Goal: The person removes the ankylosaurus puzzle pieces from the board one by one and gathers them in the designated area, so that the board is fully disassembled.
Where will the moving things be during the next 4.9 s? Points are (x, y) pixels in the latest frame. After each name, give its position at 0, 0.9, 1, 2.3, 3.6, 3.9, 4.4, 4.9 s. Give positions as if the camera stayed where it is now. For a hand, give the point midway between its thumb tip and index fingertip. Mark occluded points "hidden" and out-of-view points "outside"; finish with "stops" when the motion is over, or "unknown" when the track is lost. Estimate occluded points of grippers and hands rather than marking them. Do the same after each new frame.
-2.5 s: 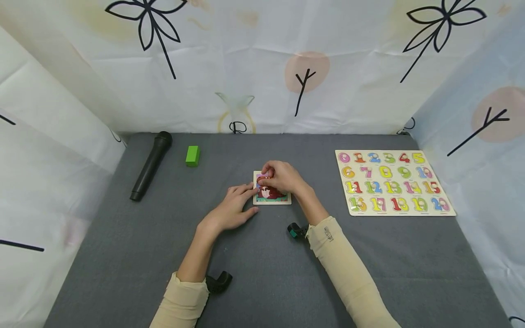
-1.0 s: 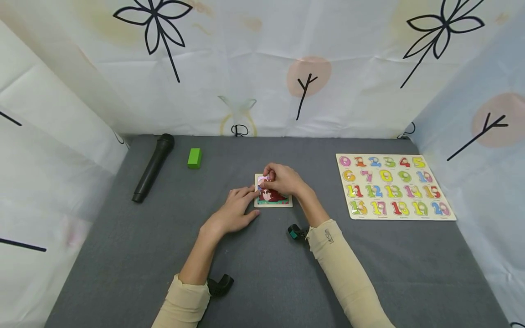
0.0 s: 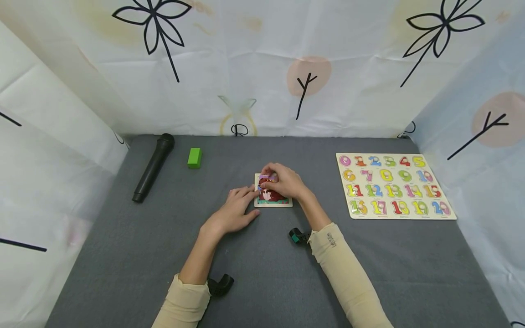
purple and red corner puzzle piece: (265, 179) (282, 176) (289, 175) (297, 177) hidden hidden hidden hidden
left hand: (259, 202) (259, 202) (259, 202) (258, 202) (270, 201) (275, 204) stops
right hand: (260, 180) (282, 171) (287, 172) (297, 174) (269, 176) (265, 179) stops

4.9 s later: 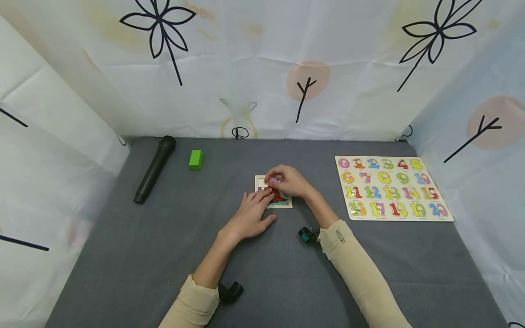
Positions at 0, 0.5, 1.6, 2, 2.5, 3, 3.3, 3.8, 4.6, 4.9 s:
pink and red edge puzzle piece: (276, 180) (279, 180) (309, 177) (309, 176) (309, 178) (308, 178) hidden hidden (310, 178) (310, 178)
right hand: (266, 183) (273, 177) (305, 176) (305, 175) (306, 175) (304, 175) (297, 176) (283, 181) (276, 186) (277, 186)

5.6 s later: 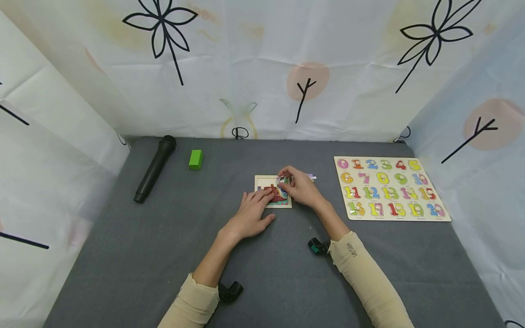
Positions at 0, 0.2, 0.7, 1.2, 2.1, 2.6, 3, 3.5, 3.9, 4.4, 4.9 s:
blue and white corner puzzle piece: (283, 180) (284, 180) (296, 178) (316, 176) (320, 178) stops
right hand: (277, 181) (278, 180) (292, 176) (312, 174) (319, 176) (318, 176) (314, 176) (297, 180) (283, 183) (263, 187) (258, 189)

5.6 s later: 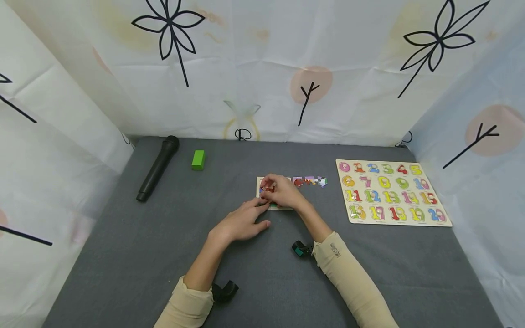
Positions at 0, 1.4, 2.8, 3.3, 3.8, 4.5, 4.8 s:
blue and red edge puzzle piece: (265, 191) (296, 188) (299, 191) hidden hidden hidden hidden
right hand: (260, 191) (295, 185) (297, 188) (289, 188) (275, 190) (268, 191) (268, 192)

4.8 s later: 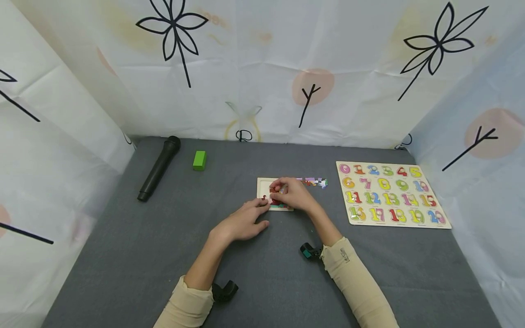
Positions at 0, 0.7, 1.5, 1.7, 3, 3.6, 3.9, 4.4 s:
right hand: (269, 193) (269, 194) (270, 195) (271, 192) (271, 193) (272, 192) (274, 191) (283, 189)

